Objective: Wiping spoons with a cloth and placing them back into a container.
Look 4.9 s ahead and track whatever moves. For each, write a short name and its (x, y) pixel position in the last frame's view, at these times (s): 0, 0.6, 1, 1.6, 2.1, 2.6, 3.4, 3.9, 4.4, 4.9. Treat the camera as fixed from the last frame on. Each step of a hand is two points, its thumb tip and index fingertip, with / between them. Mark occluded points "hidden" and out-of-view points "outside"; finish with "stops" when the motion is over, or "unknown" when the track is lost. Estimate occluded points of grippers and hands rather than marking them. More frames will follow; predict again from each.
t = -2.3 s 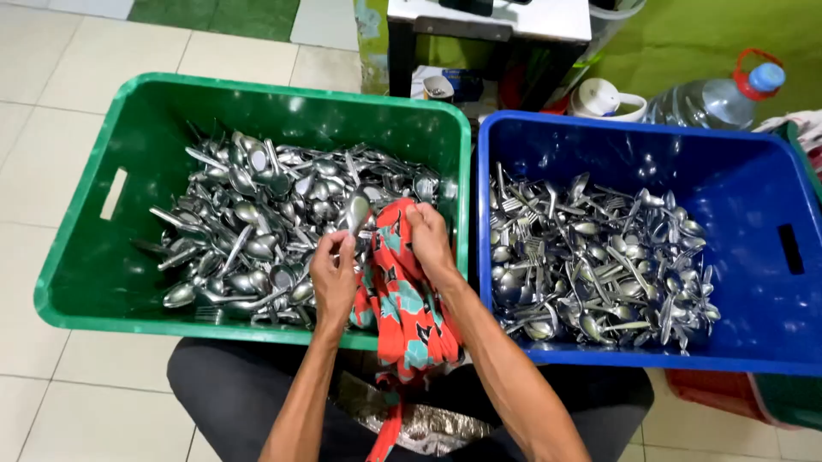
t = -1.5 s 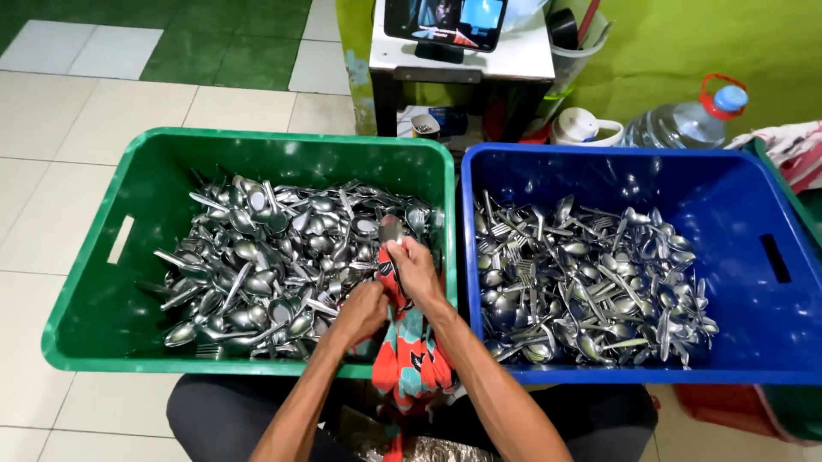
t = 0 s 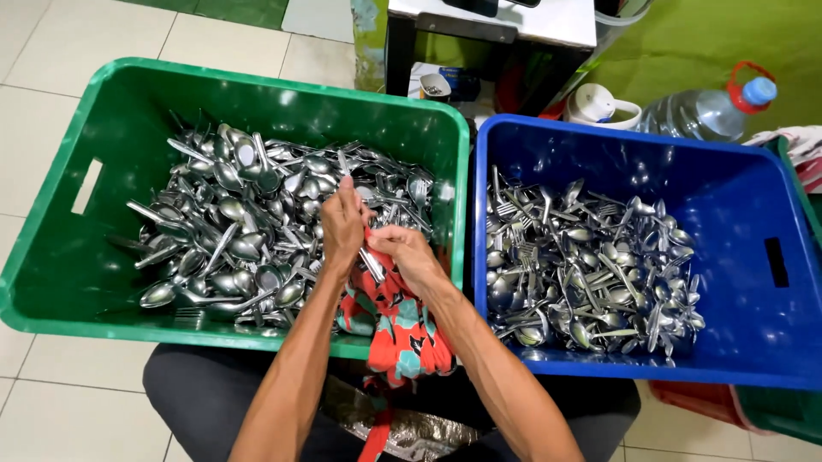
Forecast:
metal spoon: (363, 253) (368, 225) (368, 227) (364, 228) (347, 232) (357, 229) (368, 215) (349, 212) (331, 209) (304, 202)
left hand: (344, 182)/(362, 214) (355, 183)/(372, 191) (357, 188)/(367, 188) (353, 193)/(373, 189) (316, 181)/(347, 185) (332, 190)/(384, 191) (343, 186)/(380, 180) (359, 200)/(371, 185) (312, 176)/(315, 200) (261, 175)/(278, 176)
right hand: (368, 243)/(369, 234) (388, 221)/(378, 227) (371, 243)/(367, 254) (371, 249)/(371, 265) (371, 258)/(365, 263) (367, 257)/(366, 254) (374, 228)/(369, 221) (374, 212)/(366, 225) (350, 272)/(351, 244) (356, 258)/(365, 257)

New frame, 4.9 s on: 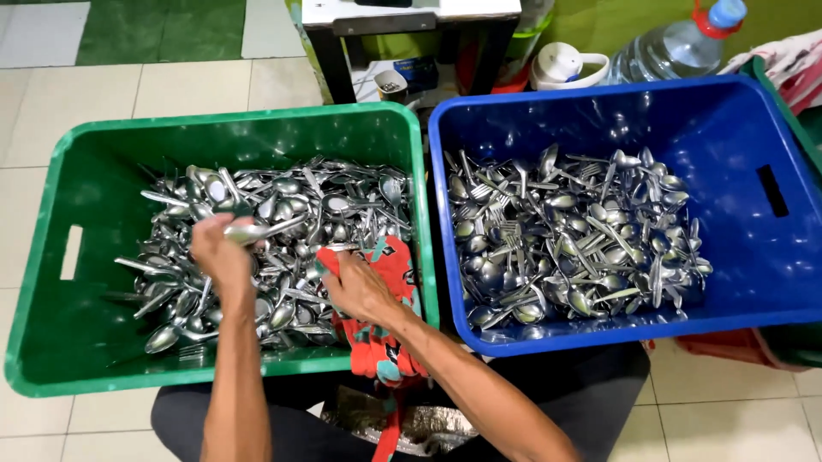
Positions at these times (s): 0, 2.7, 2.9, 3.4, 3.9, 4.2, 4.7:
red and teal patterned cloth: (383, 321) (399, 416) (440, 378) (401, 324) (395, 321) (393, 327) (389, 344)
metal spoon: hidden hidden hidden hidden (303, 192) (303, 244) (309, 293)
left hand: (210, 215)/(228, 212) outside/(481, 393) (438, 393)/(453, 371) (319, 224)/(314, 223) (315, 214)/(309, 206) (280, 251)/(285, 266) (303, 288)/(315, 296)
right hand: (323, 275)/(335, 271) (549, 345)/(492, 325) (501, 296)/(425, 302) (388, 282)/(386, 274) (387, 279)/(379, 279) (375, 258)/(378, 251) (322, 283)/(323, 282)

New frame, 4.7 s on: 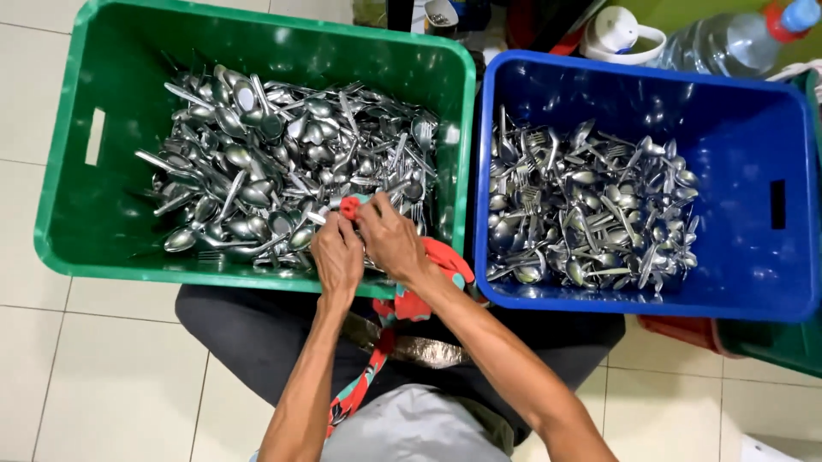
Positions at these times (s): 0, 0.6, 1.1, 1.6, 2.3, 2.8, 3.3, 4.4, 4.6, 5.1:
red and teal patterned cloth: (417, 285) (423, 278) (427, 283) (422, 285) (420, 289) (423, 288) (426, 291) (423, 280) (435, 282) (421, 293)
metal spoon: (347, 221) (359, 210) (351, 215) (353, 217) (364, 215) (376, 203) (387, 220) (370, 231) (350, 205) (354, 213)
left hand: (343, 215)/(352, 225) (336, 216)/(343, 228) (320, 203)/(328, 197) (326, 175)/(369, 176) (336, 177)/(369, 174) (357, 176)/(370, 160) (371, 177)/(400, 172) (352, 177)/(392, 172) (323, 175)/(342, 171) (316, 162)/(342, 158)
right hand: (360, 213)/(361, 213) (391, 197)/(391, 194) (384, 217)/(384, 213) (363, 230)/(360, 223) (377, 234)/(375, 235) (381, 212)/(380, 208) (388, 192)/(392, 191) (370, 210)/(365, 199) (368, 230)/(361, 216) (377, 238)/(377, 234)

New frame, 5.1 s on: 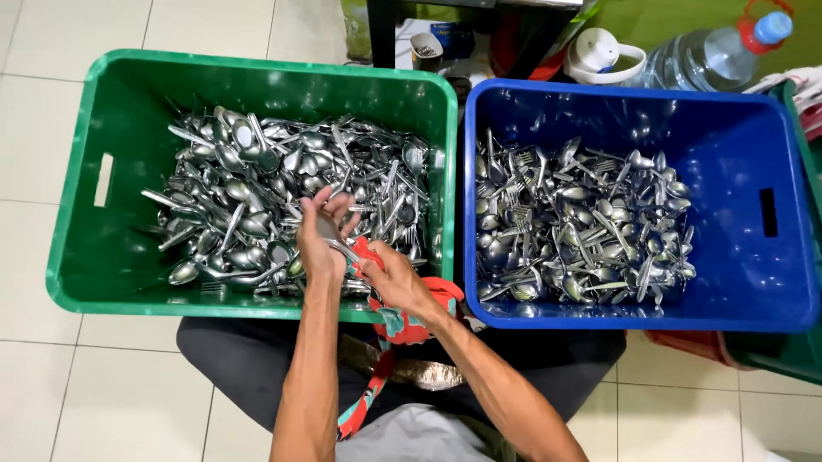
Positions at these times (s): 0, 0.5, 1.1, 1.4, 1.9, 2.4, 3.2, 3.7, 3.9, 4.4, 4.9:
red and teal patterned cloth: (408, 314) (411, 310) (426, 304) (426, 308) (414, 316) (412, 311) (411, 306) (408, 296) (410, 297) (409, 290) (415, 296)
metal spoon: (338, 241) (326, 235) (327, 228) (427, 141) (633, 148) hidden hidden hidden hidden hidden hidden
metal spoon: hidden hidden hidden hidden hidden hidden (330, 219) (341, 234) (346, 238) (335, 219) (342, 241)
left hand: (300, 196)/(326, 191) (298, 197)/(321, 210) (304, 211)/(307, 224) (375, 147)/(374, 117) (414, 228)/(409, 207) (372, 207)/(369, 197) (323, 255)/(333, 275) (333, 256)/(342, 282) (336, 259)/(343, 286) (322, 257)/(342, 263) (333, 258)/(342, 265)
right hand: (363, 263)/(363, 260) (350, 265)/(341, 258) (369, 257)/(362, 227) (368, 267)/(370, 261) (398, 233)/(391, 228) (376, 247)/(379, 256) (358, 202)/(345, 189) (345, 216)/(330, 201) (350, 210)/(343, 202) (387, 192)/(388, 182) (359, 217)/(358, 218)

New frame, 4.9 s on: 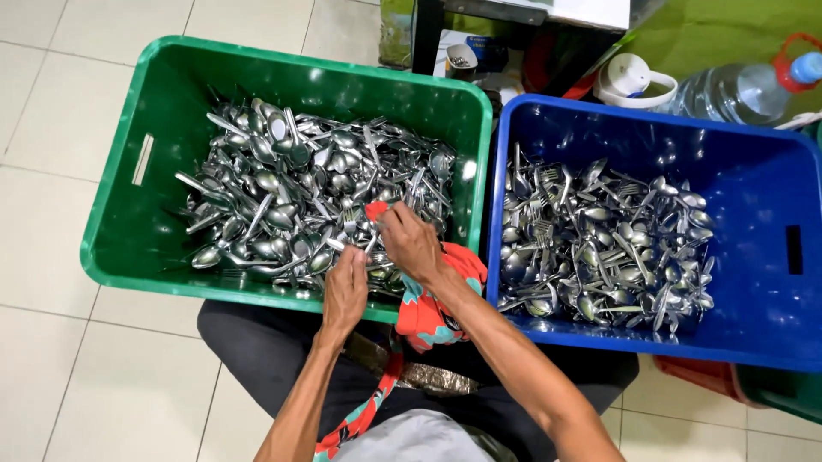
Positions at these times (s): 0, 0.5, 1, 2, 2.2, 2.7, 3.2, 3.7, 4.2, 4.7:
red and teal patterned cloth: (434, 303) (431, 303) (428, 300) (429, 324) (432, 315) (432, 299) (434, 301) (428, 311) (432, 314) (435, 308)
metal spoon: (370, 241) (378, 237) (397, 213) (344, 242) (343, 251) (362, 219) (348, 199) (358, 218) (349, 238) (378, 276)
left hand: (361, 257)/(368, 265) (360, 258)/(369, 266) (389, 250)/(398, 259) (315, 182)/(349, 196) (335, 189)/(363, 200) (346, 186)/(363, 189) (346, 180)/(345, 188) (354, 184)/(364, 186) (318, 175)/(332, 180) (370, 198)/(407, 198)
right hand: (387, 220)/(387, 220) (401, 202)/(401, 207) (386, 211)/(394, 218) (362, 282)/(370, 301) (394, 229)/(387, 233) (369, 246)/(364, 241) (373, 232)/(369, 218) (368, 240)/(372, 247) (380, 268)/(386, 284) (387, 216)/(381, 200)

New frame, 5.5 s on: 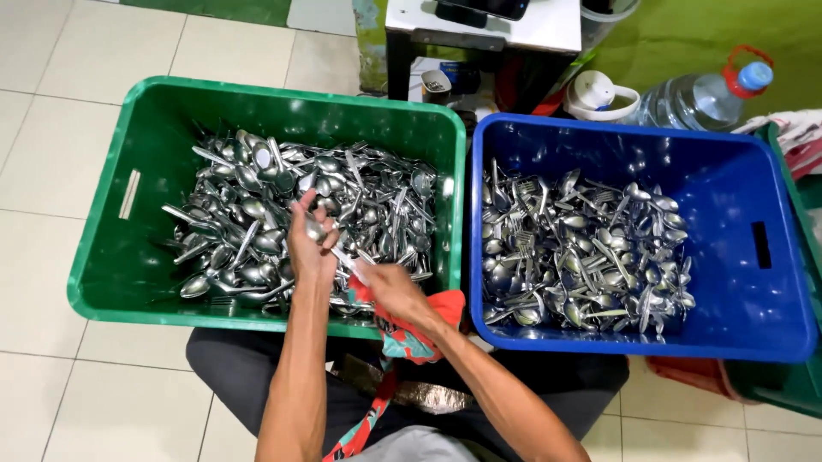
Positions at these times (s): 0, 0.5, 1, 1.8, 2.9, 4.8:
red and teal patterned cloth: (414, 326) (410, 313) (419, 326) (416, 323) (422, 313) (451, 317)
metal spoon: (334, 249) (312, 243) (332, 246) (366, 266) (388, 264) hidden
left hand: (289, 202)/(310, 193) (277, 202)/(319, 207) (308, 203)/(334, 210) (363, 265)/(376, 276) (408, 265)/(395, 246) (402, 299)/(394, 284)
right hand: (364, 265)/(356, 279) (379, 230)/(372, 230) (354, 267)/(360, 265) (371, 244)/(372, 244) (393, 260)/(403, 260) (443, 190)/(441, 184)

